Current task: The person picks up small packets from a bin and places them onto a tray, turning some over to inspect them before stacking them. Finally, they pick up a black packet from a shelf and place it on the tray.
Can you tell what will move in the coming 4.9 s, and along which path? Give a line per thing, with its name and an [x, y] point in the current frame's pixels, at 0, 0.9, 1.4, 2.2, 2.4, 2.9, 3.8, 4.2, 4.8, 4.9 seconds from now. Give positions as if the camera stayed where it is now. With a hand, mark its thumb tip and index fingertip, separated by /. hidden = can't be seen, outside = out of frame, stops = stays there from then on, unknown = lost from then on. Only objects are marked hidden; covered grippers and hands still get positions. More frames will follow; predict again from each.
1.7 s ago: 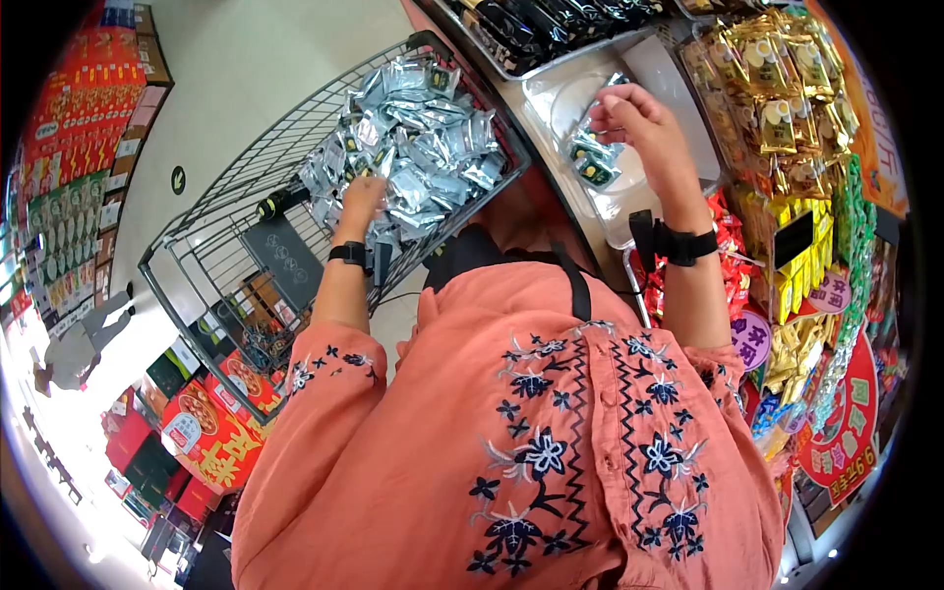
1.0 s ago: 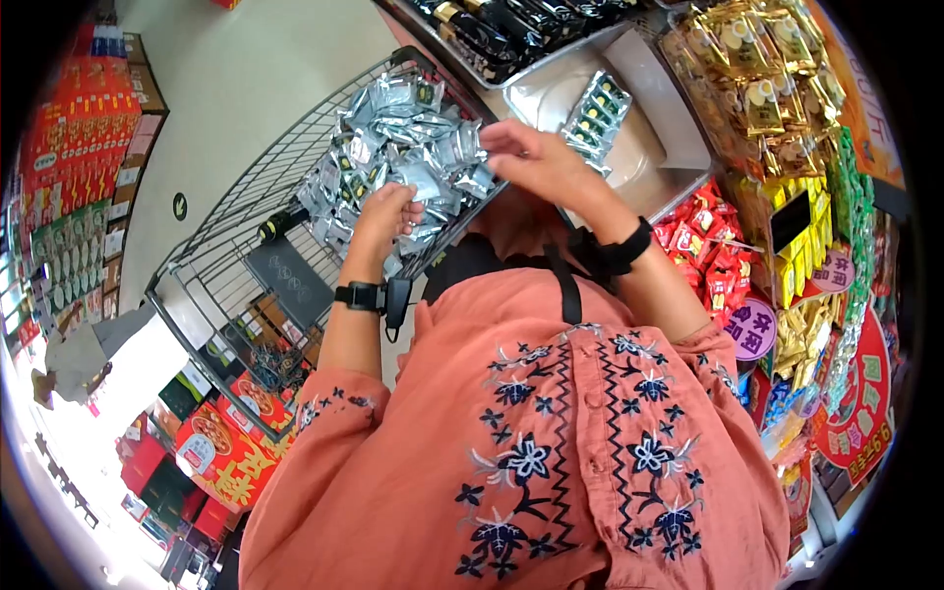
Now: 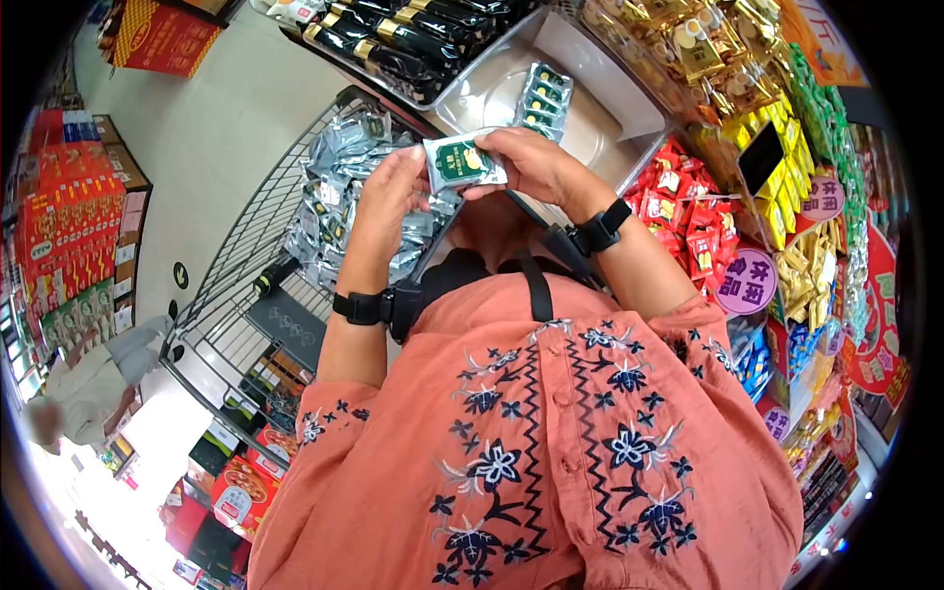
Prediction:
silver packet with green label: [463, 162] [453, 157] [473, 167] [544, 152] [536, 163] [548, 172] hidden hidden hidden hidden
silver packet with green label: hidden hidden hidden hidden hidden hidden [354, 182] [427, 160] [511, 145] [525, 142]
left hand: [415, 150]/[431, 157] [434, 158]/[439, 158] [460, 152]/[460, 151] [355, 177]/[361, 180] [340, 199]/[346, 203] [348, 212]/[339, 216] [322, 188]/[335, 178] [382, 154]/[399, 152] [469, 127]/[481, 132] [501, 134]/[499, 132]
right hand: [479, 136]/[461, 146] [484, 154]/[473, 149] [501, 150]/[490, 141] [562, 156]/[557, 143] [550, 166]/[545, 155] [550, 163]/[560, 162] [436, 147]/[430, 140] [451, 155]/[446, 155] [540, 147]/[531, 140] [554, 142]/[544, 136]

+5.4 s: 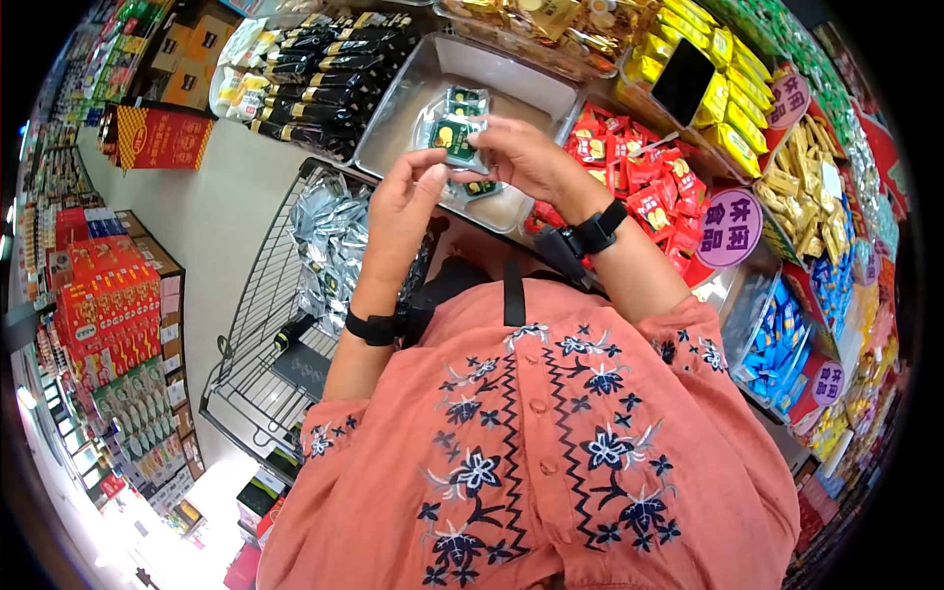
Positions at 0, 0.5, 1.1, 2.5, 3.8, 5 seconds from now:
silver packet with green label: [476, 187] [476, 187] [476, 187] [462, 172] hidden hidden
silver packet with green label: [456, 140] [457, 170] [471, 133] hidden hidden hidden
row of silver and green packets: [466, 108] [466, 108] [466, 108] [466, 139] [457, 112] [454, 94]
left hand: [439, 169]/[447, 155] [438, 170]/[428, 155] [459, 139]/[450, 128] [470, 110]/[466, 82] [469, 97]/[460, 79] [434, 117]/[424, 108]
right hand: [474, 131]/[458, 130] [474, 162]/[463, 163] [490, 112]/[494, 103] [480, 179]/[488, 168] [469, 131]/[468, 121] [464, 130]/[479, 106]

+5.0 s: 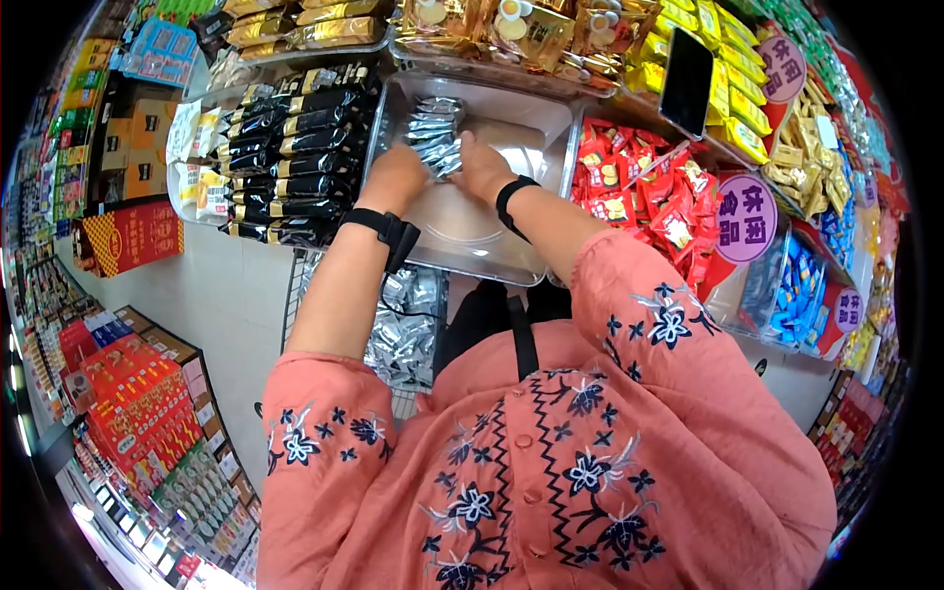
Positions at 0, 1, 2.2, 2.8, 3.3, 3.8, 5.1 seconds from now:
left hand: [423, 173]/[408, 163] [444, 196]/[440, 194] [447, 197]/[435, 186] [449, 200]/[433, 192] [448, 199]/[432, 191] [439, 200]/[432, 192] [437, 217]/[421, 210]
right hand: [458, 175]/[466, 144] [441, 179]/[460, 149] [437, 155]/[436, 159] [447, 128]/[450, 116] [443, 144]/[444, 150] [443, 165]/[438, 171] [452, 179]/[463, 183]

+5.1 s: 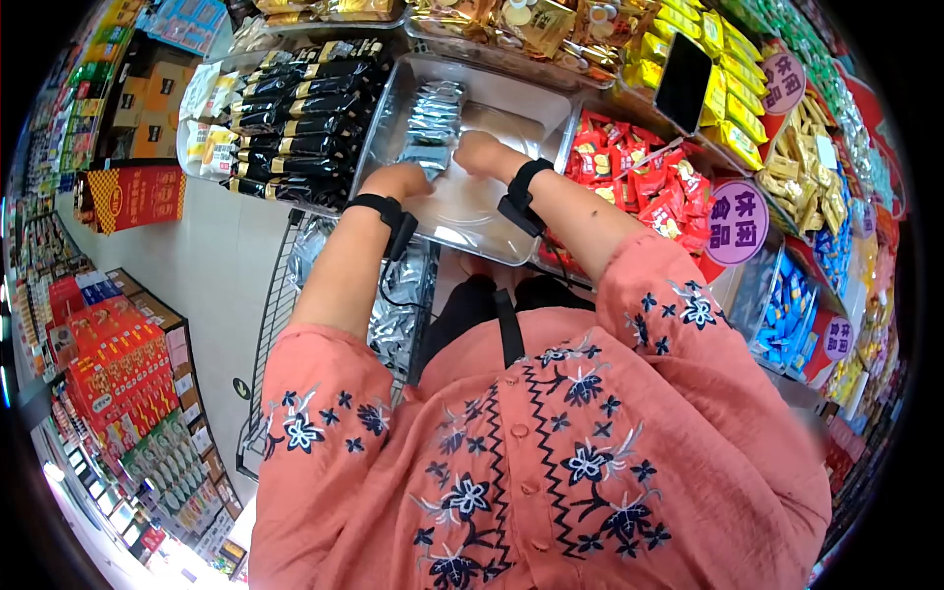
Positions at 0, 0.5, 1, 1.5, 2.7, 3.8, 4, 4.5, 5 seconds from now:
row of silver and green packets: [432, 125] [399, 153] stops
silver packet with green label: hidden hidden hidden hidden [304, 320] [265, 340] [267, 338] [274, 327] [289, 325]
left hand: [431, 193]/[416, 186] [330, 231]/[330, 229] [355, 295]/[351, 294] [355, 279]/[348, 283] [282, 340]/[278, 315] [264, 361]/[254, 361] [260, 357]/[256, 355] [257, 347]/[259, 338] [251, 330]/[266, 320]
right hand: [449, 156]/[459, 163] [415, 146]/[405, 148] [400, 288]/[403, 289] [390, 287]/[396, 290] [317, 302]/[320, 299] [284, 317]/[273, 300] [282, 325]/[262, 292] [273, 303]/[281, 302] [290, 302]/[305, 303]

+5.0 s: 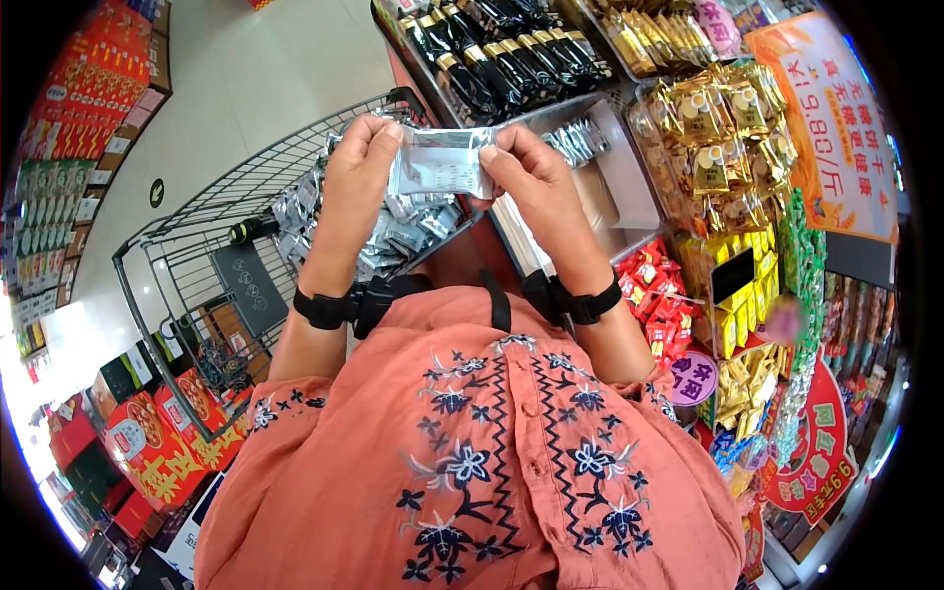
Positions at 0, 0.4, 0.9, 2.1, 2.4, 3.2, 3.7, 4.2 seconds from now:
silver packet with green label: [443, 162] [430, 168] [428, 171] [514, 163] [538, 159] [532, 216] stops
left hand: [392, 126]/[403, 135] [387, 124]/[399, 136] [396, 138]/[403, 145] [480, 121]/[497, 133] [414, 125]/[426, 134] [400, 178]/[400, 189] [409, 187]/[390, 188] [387, 207]/[376, 195]
right hand: [488, 150]/[490, 164] [477, 163]/[480, 178] [474, 168]/[477, 180] [530, 159]/[515, 157] [559, 158]/[547, 156] [546, 208]/[542, 209] [561, 194]/[560, 193] [529, 170]/[522, 166]

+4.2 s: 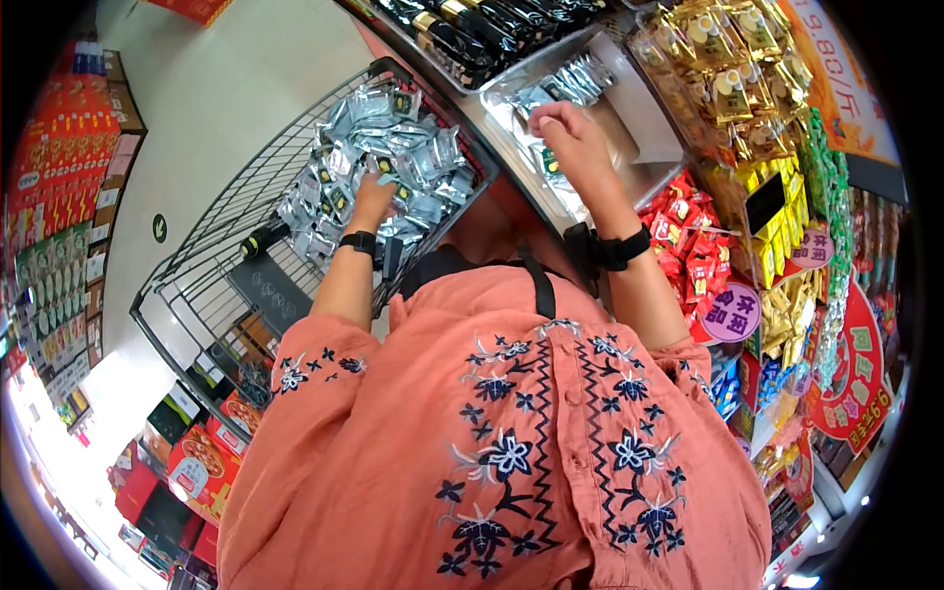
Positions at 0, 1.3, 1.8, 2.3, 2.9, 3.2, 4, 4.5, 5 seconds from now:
silver packet with green label: hidden [436, 130] [431, 132] [420, 134] [415, 127] [397, 140] [417, 145] [525, 137] [563, 142]
left hand: [395, 185]/[380, 174] [383, 127]/[404, 124] [406, 141]/[415, 138] [400, 150]/[406, 139] [400, 142]/[402, 126] [385, 138]/[411, 119] [396, 146]/[432, 134] [490, 114]/[494, 101] [412, 141]/[416, 141]
right hand: [543, 122]/[534, 117] [469, 138]/[459, 133] [474, 135]/[455, 131] [467, 139]/[446, 135] [454, 160]/[439, 134] [439, 193]/[419, 155] [477, 172]/[454, 156] [555, 120]/[539, 116] [580, 147]/[581, 136]

